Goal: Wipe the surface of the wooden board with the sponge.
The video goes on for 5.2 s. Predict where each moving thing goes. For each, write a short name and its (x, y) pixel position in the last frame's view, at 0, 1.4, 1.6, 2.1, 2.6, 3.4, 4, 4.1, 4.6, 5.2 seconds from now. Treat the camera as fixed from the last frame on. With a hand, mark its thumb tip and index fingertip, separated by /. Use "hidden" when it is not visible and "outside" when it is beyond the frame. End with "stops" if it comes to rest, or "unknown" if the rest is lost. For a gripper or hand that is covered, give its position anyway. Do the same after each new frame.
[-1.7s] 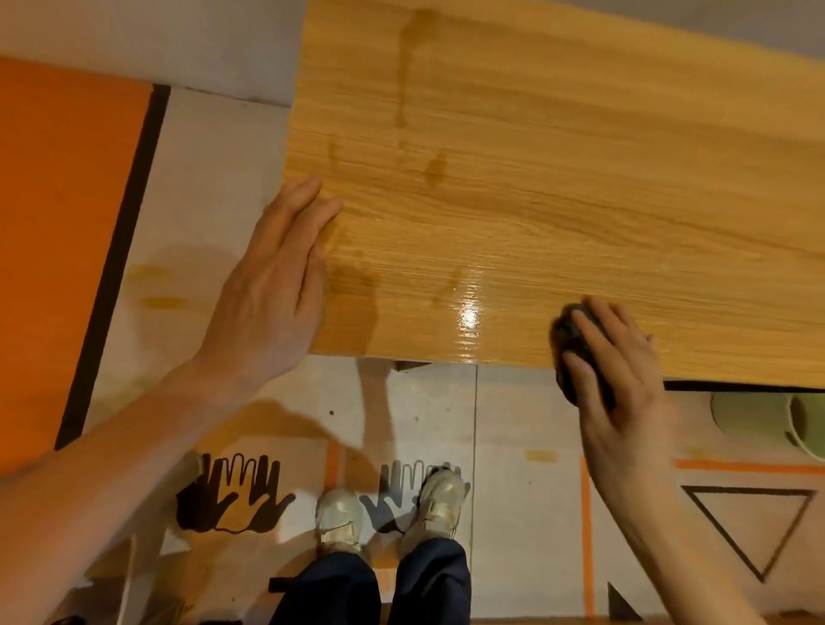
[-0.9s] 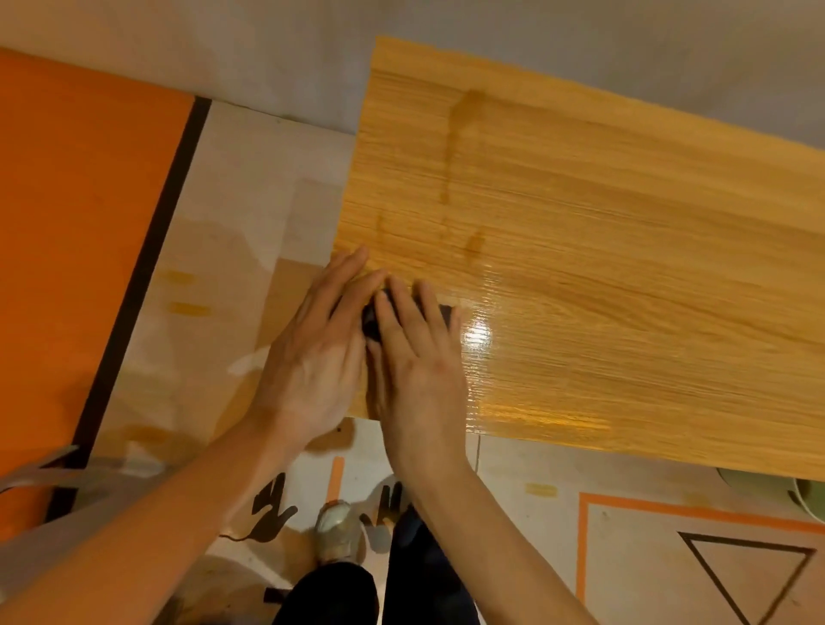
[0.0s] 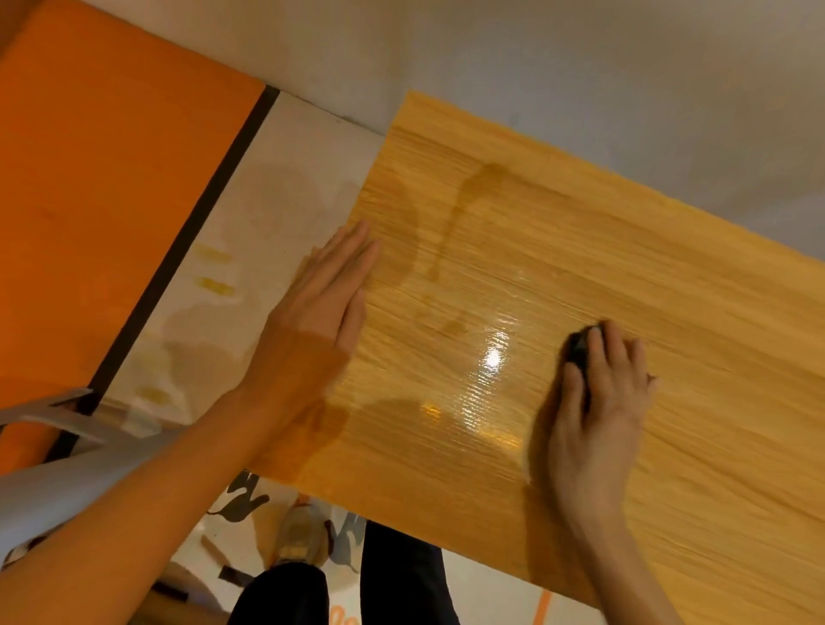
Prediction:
dark gray sponge cloth: (597, 361) (442, 219) (615, 250) (506, 149) (469, 139) (534, 128) (424, 92) (421, 92) (422, 101) (383, 151)
left hand: (357, 288)/(370, 241) (368, 284)/(379, 230) (391, 211)/(394, 156) (404, 200)/(407, 153) (405, 199)/(409, 149) (404, 205)/(407, 155) (377, 244)/(362, 181) (354, 282)/(324, 224) (349, 293)/(318, 257) (348, 288)/(318, 247)
right hand: (578, 367)/(591, 330) (420, 226)/(425, 185) (603, 249)/(622, 222) (491, 155)/(503, 128) (448, 138)/(461, 114) (521, 119)/(522, 130) (421, 75)/(415, 80) (416, 85)/(411, 73) (416, 104)/(413, 73) (336, 140)/(373, 157)

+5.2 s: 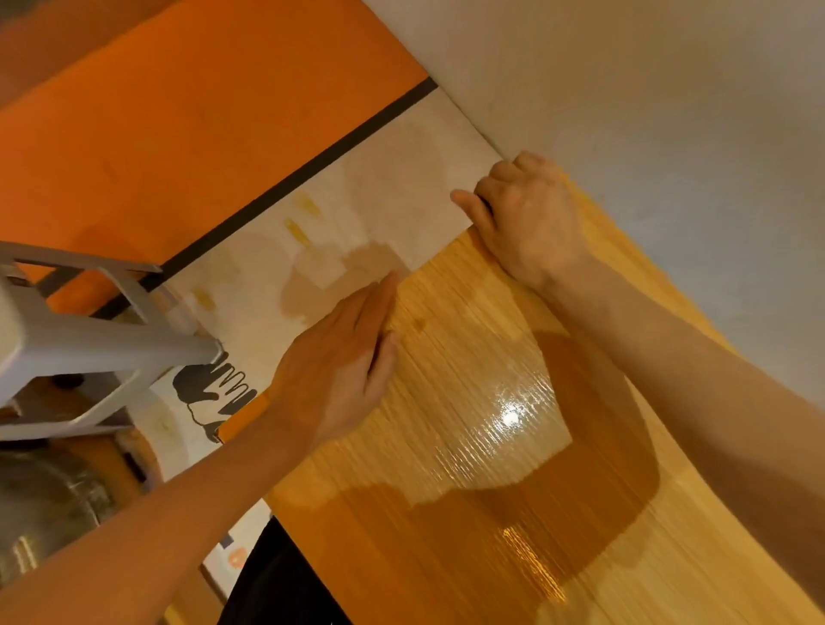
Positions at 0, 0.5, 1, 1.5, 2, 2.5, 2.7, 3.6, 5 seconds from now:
dark gray sponge cloth: (496, 210) (434, 254) (391, 279) (367, 294) (367, 341) (363, 389) (515, 308) (386, 329) (280, 500)
left hand: (395, 328)/(389, 272) (394, 331)/(388, 275) (295, 395)/(289, 348) (304, 397)/(290, 346) (307, 395)/(295, 346) (302, 390)/(297, 344) (250, 413)/(255, 362) (221, 444)/(230, 394) (164, 479)/(219, 402)
right hand: (455, 183)/(484, 209) (403, 228)/(434, 259) (351, 271)/(388, 293) (337, 310)/(349, 302) (347, 366)/(350, 317) (351, 414)/(352, 359) (505, 311)/(534, 273) (381, 350)/(381, 298) (271, 522)/(268, 455)

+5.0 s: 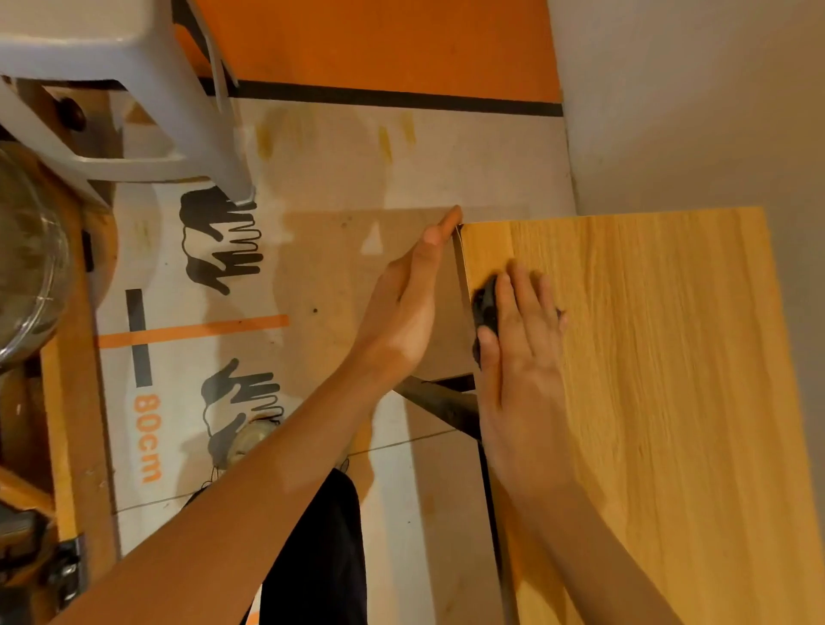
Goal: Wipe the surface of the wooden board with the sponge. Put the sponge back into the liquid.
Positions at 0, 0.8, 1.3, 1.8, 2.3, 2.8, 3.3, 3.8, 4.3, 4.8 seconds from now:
dark gray sponge cloth: (503, 312) (472, 264) (495, 472) outside outside outside outside outside outside outside
left hand: (438, 226)/(458, 205) (441, 257)/(449, 219) (455, 354)/(471, 280) outside outside outside outside outside outside outside
right hand: (488, 325)/(508, 269) (458, 296)/(481, 235) (480, 503)/(509, 438) outside outside outside outside outside outside outside

